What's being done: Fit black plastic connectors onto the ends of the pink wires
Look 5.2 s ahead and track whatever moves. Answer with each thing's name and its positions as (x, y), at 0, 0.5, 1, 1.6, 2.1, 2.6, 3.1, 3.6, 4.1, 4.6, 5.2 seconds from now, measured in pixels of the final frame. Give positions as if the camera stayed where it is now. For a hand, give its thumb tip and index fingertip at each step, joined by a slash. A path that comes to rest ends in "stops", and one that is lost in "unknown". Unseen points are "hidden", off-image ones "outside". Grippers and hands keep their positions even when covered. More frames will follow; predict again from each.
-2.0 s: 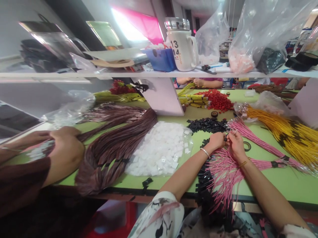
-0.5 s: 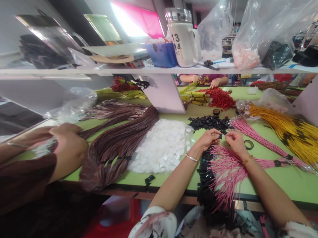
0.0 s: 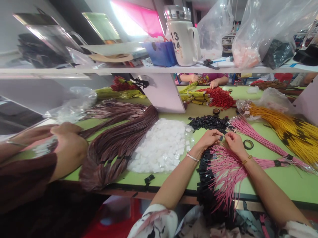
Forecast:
left hand: (150, 139)/(151, 138) (160, 141)/(160, 140) (153, 129)/(154, 128) (153, 135)/(152, 130) (154, 136)/(153, 133) (148, 138)/(153, 135) (157, 143)/(158, 141) (154, 131)/(153, 130) (152, 136)/(152, 131) (152, 138)/(154, 136) (155, 136)/(155, 136)
right hand: (154, 136)/(156, 140) (163, 131)/(166, 133) (159, 132)/(161, 132) (158, 134)/(161, 139) (157, 135)/(158, 140) (162, 131)/(160, 134) (158, 134)/(160, 133) (157, 134)/(159, 135) (158, 135)/(158, 137) (155, 137)/(156, 141) (166, 131)/(169, 136)

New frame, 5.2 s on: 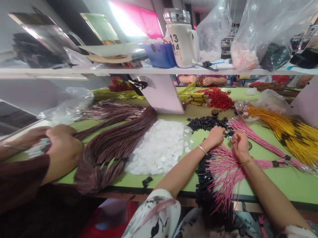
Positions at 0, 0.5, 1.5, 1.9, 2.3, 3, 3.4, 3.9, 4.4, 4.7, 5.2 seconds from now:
black plastic connector: hidden hidden hidden hidden hidden (225, 133) (221, 134) (220, 136) (219, 138) (214, 136) hidden
left hand: (154, 137)/(154, 137) (155, 137)/(157, 136) (153, 138)/(154, 135) (152, 138)/(154, 136) (150, 137)/(152, 138) (155, 133)/(156, 131) (152, 133)/(153, 131) (151, 135)/(152, 134) (149, 138)/(151, 136) (144, 139)/(145, 135) (128, 142)/(129, 139)
right hand: (165, 132)/(168, 137) (158, 135)/(161, 135) (157, 138)/(158, 142) (155, 139)/(157, 143) (160, 134)/(163, 137) (157, 134)/(156, 133) (156, 137)/(155, 139) (154, 139)/(155, 142) (154, 141)/(154, 145) (155, 139)/(153, 139) (181, 174)/(176, 157)

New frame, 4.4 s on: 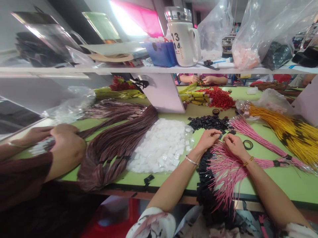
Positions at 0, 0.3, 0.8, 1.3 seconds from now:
pink wire bundle with black connectors: (229, 169) (229, 169) (233, 165) (249, 178)
left hand: (150, 137)/(152, 135) (145, 138)/(146, 135) (129, 141)/(130, 138) (153, 176)/(157, 179)
right hand: (155, 140)/(155, 144) (155, 138)/(154, 138) (182, 173)/(176, 157) (187, 169)/(189, 169)

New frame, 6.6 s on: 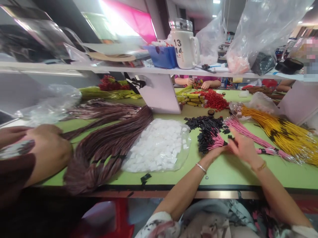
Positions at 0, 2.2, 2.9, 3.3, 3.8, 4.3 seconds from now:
pink wire bundle with metal terminals: (253, 138) (253, 138) (261, 128) (250, 112) (220, 140) (216, 139)
left hand: (160, 146)/(159, 149) (165, 159)/(164, 159) (164, 159)/(164, 159) (166, 159)/(165, 156) (178, 179)/(174, 176) (134, 129)/(130, 123)

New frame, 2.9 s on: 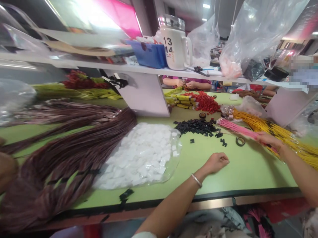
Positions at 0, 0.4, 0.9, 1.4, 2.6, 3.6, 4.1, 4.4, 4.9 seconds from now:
pink wire bundle with metal terminals: (247, 133) (243, 121) (213, 146) (211, 144) (204, 139) (209, 141) stops
left hand: (158, 163)/(158, 163) (160, 163)/(159, 160) (173, 183)/(169, 181) (127, 133)/(122, 127) (124, 145)/(126, 146) (135, 147)/(135, 143) (134, 150)/(135, 146) (134, 149)/(135, 147) (137, 152)/(135, 151)
right hand: (183, 140)/(186, 142) (187, 138)/(189, 139) (172, 159)/(173, 158) (136, 166)/(132, 155) (141, 147)/(142, 149) (140, 145)/(140, 148) (141, 148)/(142, 150) (141, 151)/(142, 153) (138, 154)/(140, 156)

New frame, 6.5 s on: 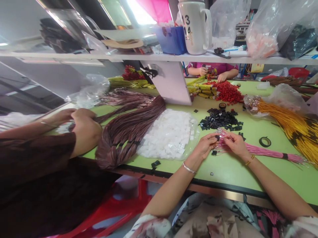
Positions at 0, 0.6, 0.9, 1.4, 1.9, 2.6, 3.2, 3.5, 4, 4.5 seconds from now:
pink wire bundle with metal terminals: (253, 149) (253, 149) (253, 149) (253, 149) (253, 149) (254, 150) (254, 150) (255, 150) (262, 154) (275, 161)
black plastic connector: (218, 138) (220, 143) (216, 154) stops
black plastic connector: hidden hidden hidden (208, 125) (219, 137) (219, 138) (217, 142) (219, 142) (225, 148) (225, 157)
left hand: (147, 140)/(148, 136) (150, 145)/(150, 143) (141, 133)/(140, 130) (139, 126)/(142, 126) (149, 140)/(150, 136) (148, 140)/(146, 134) (148, 141)/(149, 135) (148, 140)/(151, 135) (149, 143)/(151, 137) (136, 130)/(139, 129)
right hand: (154, 141)/(155, 144) (153, 144)/(155, 147) (154, 140)/(155, 141) (153, 138)/(155, 141) (154, 138)/(153, 141) (154, 140)/(154, 143) (154, 145)/(153, 149) (151, 143)/(154, 146) (151, 144)/(154, 148) (159, 136)/(161, 136)

